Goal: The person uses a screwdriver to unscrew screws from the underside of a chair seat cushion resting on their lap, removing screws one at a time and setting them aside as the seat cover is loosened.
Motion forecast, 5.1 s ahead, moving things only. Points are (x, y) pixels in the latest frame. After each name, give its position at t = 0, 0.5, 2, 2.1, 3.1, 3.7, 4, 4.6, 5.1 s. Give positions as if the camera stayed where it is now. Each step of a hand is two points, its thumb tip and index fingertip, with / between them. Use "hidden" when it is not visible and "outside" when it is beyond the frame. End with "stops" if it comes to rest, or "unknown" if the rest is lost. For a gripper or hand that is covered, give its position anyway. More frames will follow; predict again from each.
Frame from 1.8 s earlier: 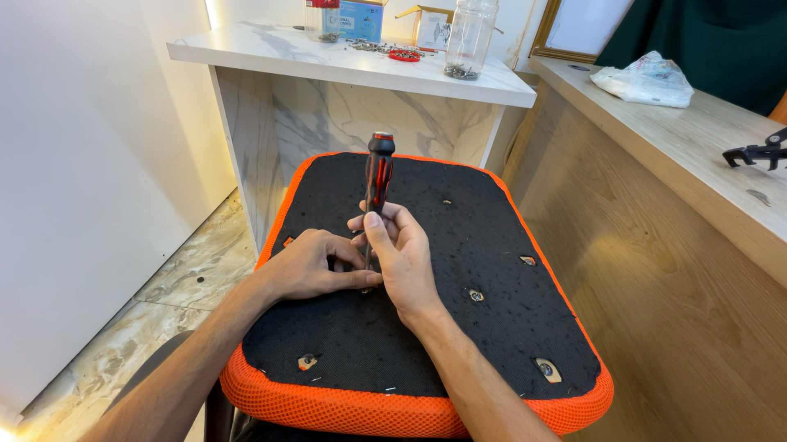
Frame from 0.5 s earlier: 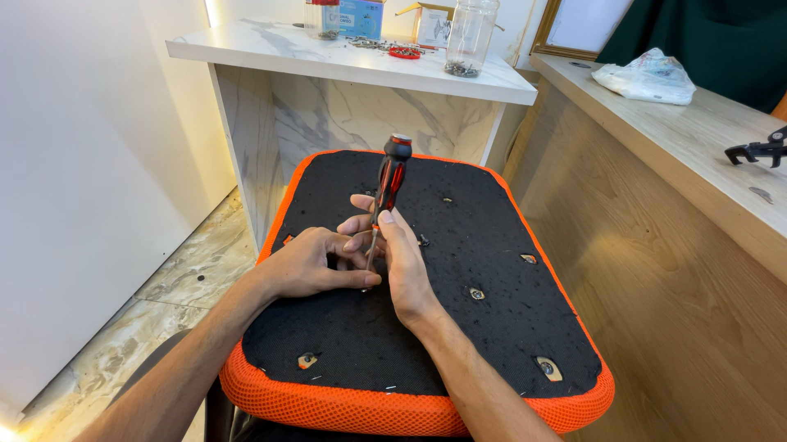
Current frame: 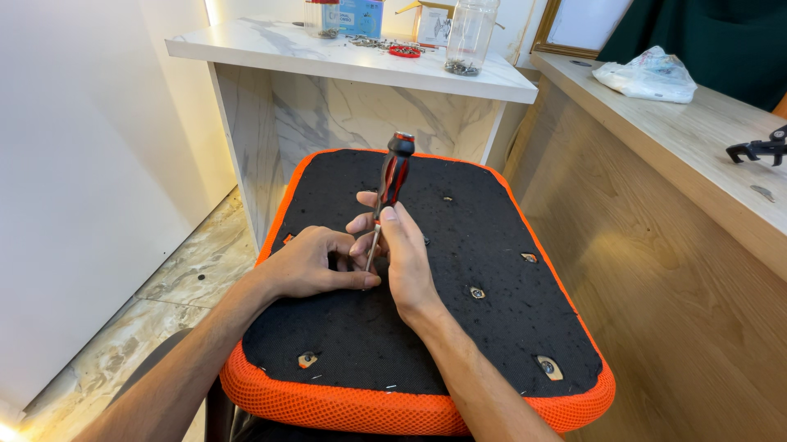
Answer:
red and black screwdriver: (387, 203) (394, 206) (385, 204) (381, 203) (381, 204) (381, 207) (404, 210) (393, 206) (395, 206)
left hand: (370, 284)/(361, 278) (345, 252)/(358, 242) (360, 254)/(332, 261) (360, 253)/(331, 262) (366, 250)/(327, 264) (362, 253)/(332, 260) (364, 251)/(330, 260) (363, 251)/(332, 259) (359, 255)/(331, 261)
right hand: (389, 209)/(362, 203) (401, 205)/(370, 202) (383, 214)/(367, 195) (378, 213)/(364, 197) (378, 212)/(365, 207) (367, 214)/(370, 207) (385, 211)/(378, 198) (398, 207)/(371, 204) (394, 210)/(372, 201)

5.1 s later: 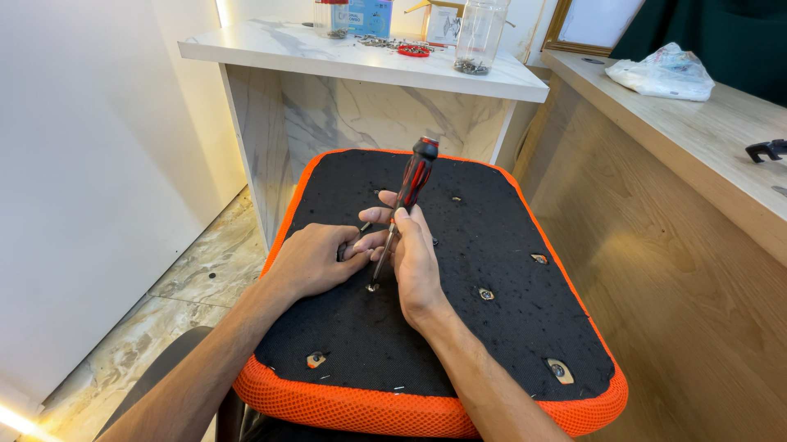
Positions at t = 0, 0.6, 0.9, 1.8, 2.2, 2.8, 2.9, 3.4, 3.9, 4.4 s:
red and black screwdriver: (403, 206) (399, 208) (407, 209) (395, 205) (395, 203) (386, 204) (398, 207) (400, 206) (402, 207) (412, 209)
right hand: (402, 210)/(381, 201) (401, 207)/(374, 199) (387, 210)/(378, 216) (379, 211)/(378, 208) (400, 205)/(376, 201) (380, 212)/(370, 211) (383, 211)/(375, 215) (387, 209)/(379, 214) (391, 207)/(378, 211) (394, 206)/(386, 209)

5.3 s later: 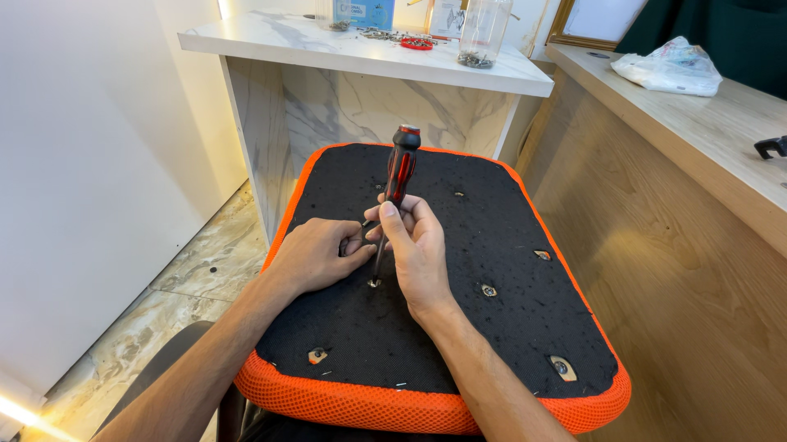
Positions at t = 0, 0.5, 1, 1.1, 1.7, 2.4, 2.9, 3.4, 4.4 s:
red and black screwdriver: (393, 198) (397, 199) (401, 200) (405, 202) (408, 202) (403, 200) (404, 201) (407, 201) (411, 203)
right hand: (390, 203)/(379, 199) (386, 206)/(382, 202) (395, 205)/(378, 199) (387, 205)/(383, 205) (393, 202)/(387, 204) (406, 204)/(381, 198) stops

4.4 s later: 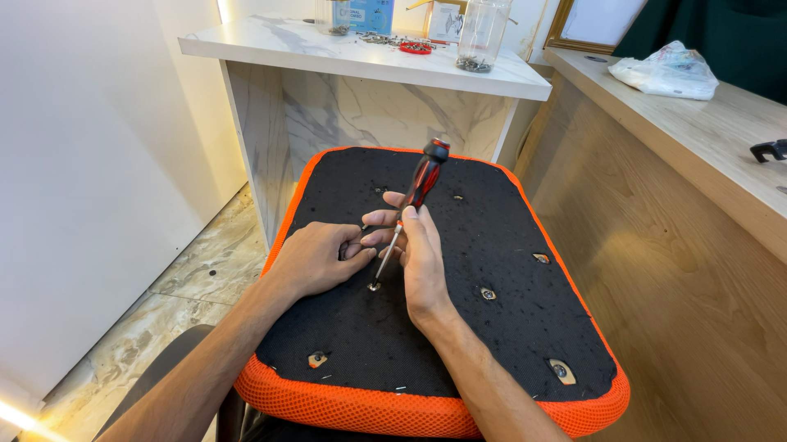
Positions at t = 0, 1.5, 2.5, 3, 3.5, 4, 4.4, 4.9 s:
red and black screwdriver: (411, 206) (422, 216) (545, 226) (536, 245) (546, 251) (547, 280) (545, 267) (569, 253)
orange and black seat cushion: (427, 274) (427, 274) (427, 274) (423, 277) (418, 274) (408, 281) (413, 281) (416, 282)
left hand: (368, 254)/(341, 261) (370, 254)/(337, 261) (365, 250)/(345, 230) (357, 243)/(309, 203) (339, 236)/(315, 206) (330, 243)/(313, 209) (337, 246)/(322, 207) (363, 269)/(367, 227)
right hand: (410, 210)/(386, 200) (414, 204)/(400, 203) (533, 201)/(520, 224) (514, 236)/(528, 244) (523, 247)/(526, 247) (522, 278)/(525, 277) (522, 258)/(537, 264) (565, 231)/(548, 237)

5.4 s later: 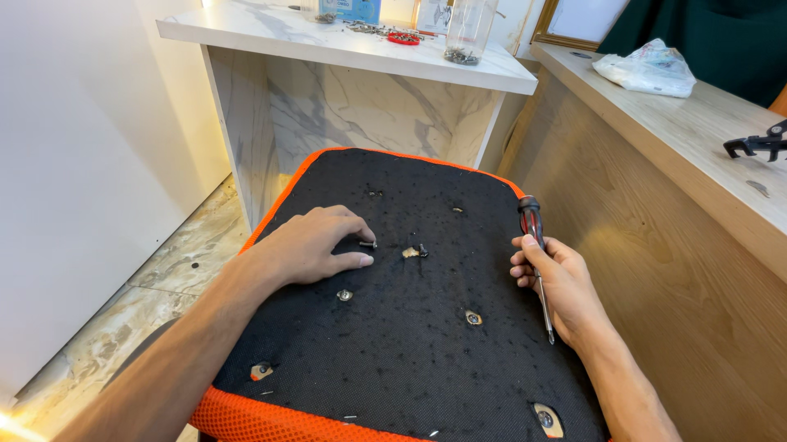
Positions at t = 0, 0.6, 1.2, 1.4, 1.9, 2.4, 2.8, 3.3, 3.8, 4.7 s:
small metal screw: (368, 244) (363, 254) (384, 244) (391, 241) (382, 215) (375, 196) (374, 197) (374, 192) (375, 197) hidden
left hand: (367, 264)/(369, 242) (359, 257)/(354, 253) (373, 251)/(370, 246) (385, 241)/(385, 237) (381, 202)/(377, 197) (372, 198)/(369, 193) (371, 199)/(365, 195) (377, 188)/(366, 187) (378, 189)/(378, 187) (376, 209)/(377, 201)

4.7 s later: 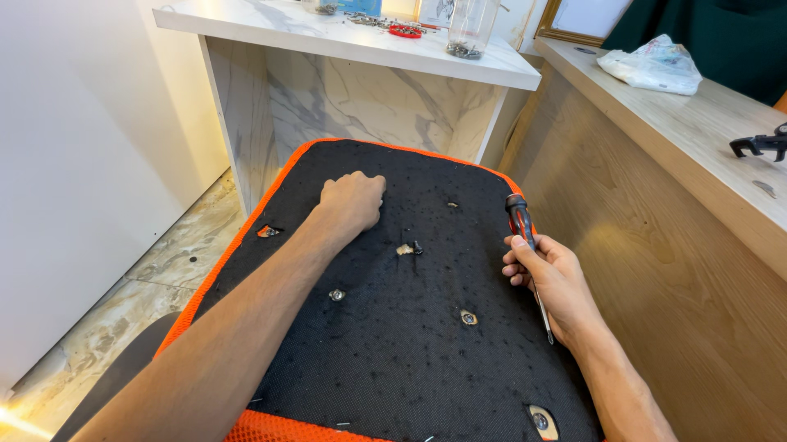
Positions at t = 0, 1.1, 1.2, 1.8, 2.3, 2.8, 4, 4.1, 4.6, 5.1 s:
red and black screwdriver: (529, 260) (514, 232) (497, 220) (416, 99) (387, 100) (383, 105) (366, 120) (367, 117) (358, 119) (355, 120)
small metal screw: hidden (368, 182) (368, 179) (359, 168) (365, 163) (365, 164) (359, 182) stops
left hand: (374, 205)/(376, 196) (362, 184)/(364, 177) (364, 180)/(364, 173) (345, 163)/(356, 154) (357, 166)/(360, 159) (358, 166)/(359, 160) (359, 182)/(353, 177) stops
right hand: (516, 239)/(505, 243) (518, 201)/(491, 213) (503, 187)/(475, 201) (411, 97)/(411, 87) (379, 99)/(384, 87) (375, 106)/(383, 89) (359, 103)/(357, 101) (361, 86)/(357, 88) (357, 72)/(354, 105) (356, 77)/(360, 112)

